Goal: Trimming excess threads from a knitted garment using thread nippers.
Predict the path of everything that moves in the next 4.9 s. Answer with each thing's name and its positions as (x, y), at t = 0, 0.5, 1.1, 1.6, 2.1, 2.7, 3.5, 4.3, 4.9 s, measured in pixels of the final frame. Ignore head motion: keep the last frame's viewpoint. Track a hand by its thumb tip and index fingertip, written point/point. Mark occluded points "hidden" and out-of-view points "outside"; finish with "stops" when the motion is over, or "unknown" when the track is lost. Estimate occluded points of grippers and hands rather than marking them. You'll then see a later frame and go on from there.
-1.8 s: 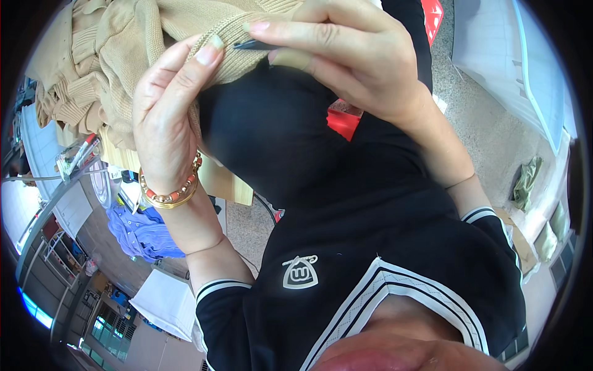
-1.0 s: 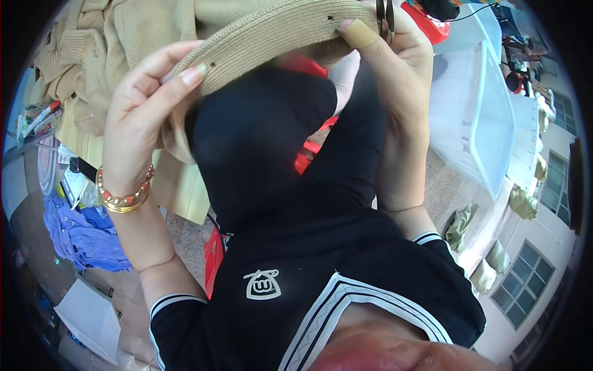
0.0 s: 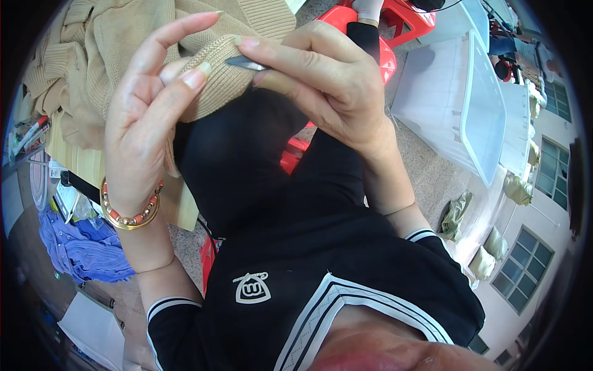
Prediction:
metal thread nippers: (252, 64) (257, 55) (245, 69) (246, 84) (227, 86) (325, 59) (231, 81) (294, 83) (477, 86)
beige knitted cardigan: (167, 51) (145, 79) (132, 103) (153, 60) (163, 54) (173, 58) (156, 58) (167, 33) (296, 28)
left hand: (197, 65)/(201, 18) (167, 122)/(150, 64) (162, 136)/(154, 122) (163, 79)/(155, 41) (171, 77)/(163, 34) (175, 95)/(182, 68) (171, 66)/(178, 43) (233, 106)/(227, 70) (172, 69)/(178, 31)
right hand: (263, 84)/(251, 53) (258, 74)/(245, 35) (242, 91)/(225, 40) (250, 109)/(229, 56) (249, 102)/(230, 64) (296, 71)/(292, 64) (244, 101)/(221, 63) (261, 113)/(252, 84) (461, 72)/(450, 67)

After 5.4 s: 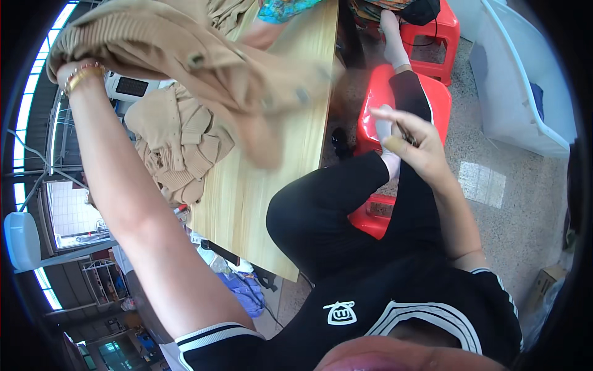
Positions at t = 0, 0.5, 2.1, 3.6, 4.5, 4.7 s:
metal thread nippers: (405, 134) (424, 168) (412, 167) (405, 168) (410, 170) (412, 161)
beige knitted cardigan: (208, 65) (218, 125) (171, 141) stops
beige knitted cardigan: hidden (245, 56) (212, 81) (298, 136) (288, 113) (262, 127)
left hand: (72, 48)/(80, 32) (184, 119)/(166, 119) (204, 26)/(209, 17) (263, 145)/(277, 123) (252, 123)/(252, 111) (179, 175)/(173, 155)
right hand: (388, 144)/(378, 113) (402, 177)/(397, 166) (399, 174)/(393, 170) (398, 175)/(392, 174) (399, 174)/(391, 172) (400, 167)/(391, 164)

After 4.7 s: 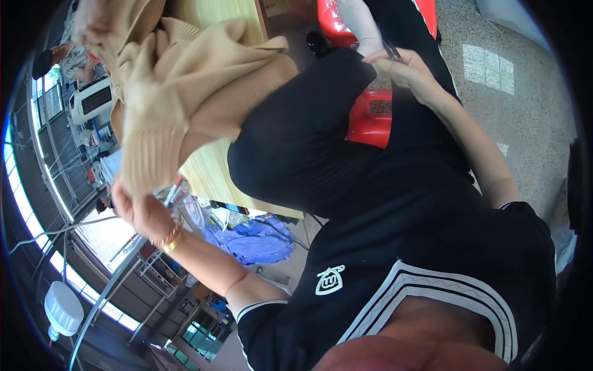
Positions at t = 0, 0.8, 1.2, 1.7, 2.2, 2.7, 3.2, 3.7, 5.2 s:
metal thread nippers: (393, 53) (368, 57) (372, 59) (383, 46) (378, 45) (266, 91) (247, 133) (254, 108) (237, 138)
beige knitted cardigan: (199, 83) (187, 116) (176, 101) (167, 142) (207, 133) (245, 162) (239, 185) (256, 163) (248, 165)
left hand: (137, 187)/(124, 173) (219, 114)/(205, 108) (208, 128)/(206, 134) (118, 201)/(118, 180) (129, 195)/(121, 168) (262, 159)/(228, 104) (223, 209)/(184, 163) (236, 157)/(229, 140) (222, 152)/(193, 138)
right hand: (379, 64)/(367, 62) (356, 74)/(347, 74) (360, 76)/(352, 76) (367, 58)/(357, 59) (361, 58)/(348, 56) (254, 120)/(217, 98) (251, 174)/(245, 164) (249, 128)/(257, 127) (251, 136)/(223, 127)

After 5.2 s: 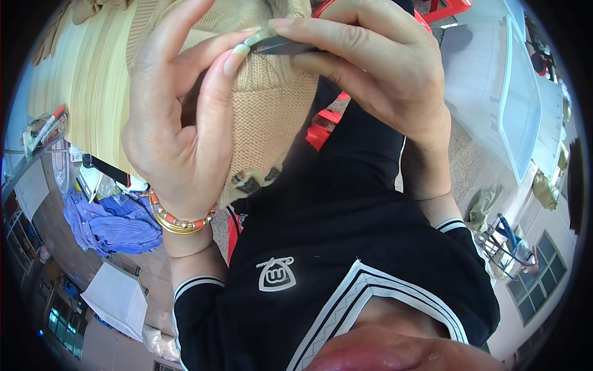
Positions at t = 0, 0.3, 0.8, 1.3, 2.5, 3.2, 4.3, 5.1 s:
metal thread nippers: (289, 46) (279, 47) (266, 52) (250, 43) (264, 83) (267, 114) (254, 117) (243, 119)
beige knitted cardigan: (259, 97) (252, 102) (246, 108) (238, 117) (220, 141) (219, 128) (221, 134) (224, 138)
left hand: (227, 51)/outside (217, 53)/(189, 1) (210, 55)/(185, 1) (179, 51)/(164, 7) (184, 158)/(184, 129) (181, 131)/(190, 109) (189, 125)/(199, 108) (196, 122)/(205, 105)
right hand: (311, 60)/(292, 16) (301, 61)/(282, 14) (291, 59)/(271, 19) (286, 58)/(264, 11) (275, 102)/(244, 43) (290, 133)/(247, 73) (289, 129)/(250, 82) (297, 119)/(246, 86)

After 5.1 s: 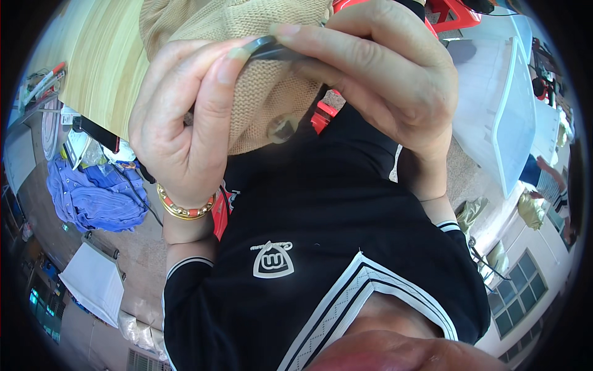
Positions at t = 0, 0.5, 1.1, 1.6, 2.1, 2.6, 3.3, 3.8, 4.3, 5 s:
metal thread nippers: (285, 53) (354, 16) (376, 6) outside (323, 40) (330, 36) (321, 20) (331, 6) (306, 1) outside
beige knitted cardigan: (255, 74) (260, 78) (267, 53) (278, 38) (258, 52) (256, 48) (247, 52) (261, 45) (263, 47) (271, 42)
left hand: (230, 52)/(243, 39) (213, 3)/outside (189, 123)/(174, 75) (206, 50)/(209, 4) (223, 46)/(204, 26) (223, 22)/(214, 19) (180, 12)/(179, 5) outside outside outside
right hand: (334, 65)/(300, 21) (300, 37)/outside outside outside (308, 41)/(305, 17) (311, 53)/(310, 20) (318, 51)/outside (343, 30)/outside (330, 21)/outside (317, 8)/outside

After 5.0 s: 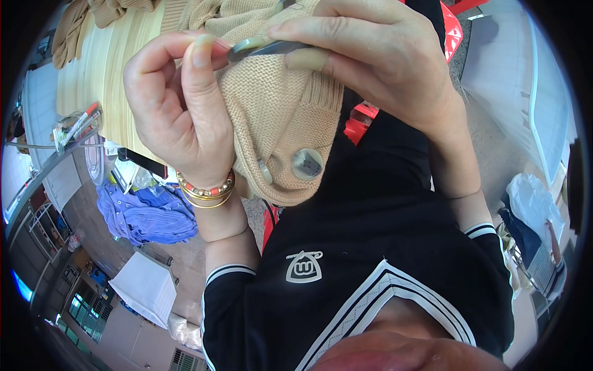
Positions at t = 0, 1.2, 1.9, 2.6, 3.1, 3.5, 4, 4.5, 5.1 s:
metal thread nippers: (283, 47) (272, 48) (441, 18) hidden (447, 34) (346, 47) (306, 58) (280, 50) (266, 44)
beige knitted cardigan: (271, 93) (273, 103) (260, 107) (231, 76) (252, 62) (247, 58) (241, 65) stops
left hand: (200, 47)/(181, 36) (207, 45)/(189, 35) (224, 175)/(222, 151) (143, 231)/(134, 130) (207, 135)/(194, 126) (236, 106)/(225, 88) (217, 78)/(213, 71) (195, 53)/(191, 45) (199, 50)/(195, 40)
right hand: (301, 50)/(277, 23) (306, 41)/(241, 17) (297, 54)/(291, 31) (547, 73)/(522, 33) outside (334, 66)/(314, 16) (319, 78)/(294, 31) (297, 49)/(256, 16) (288, 43)/(244, 13)

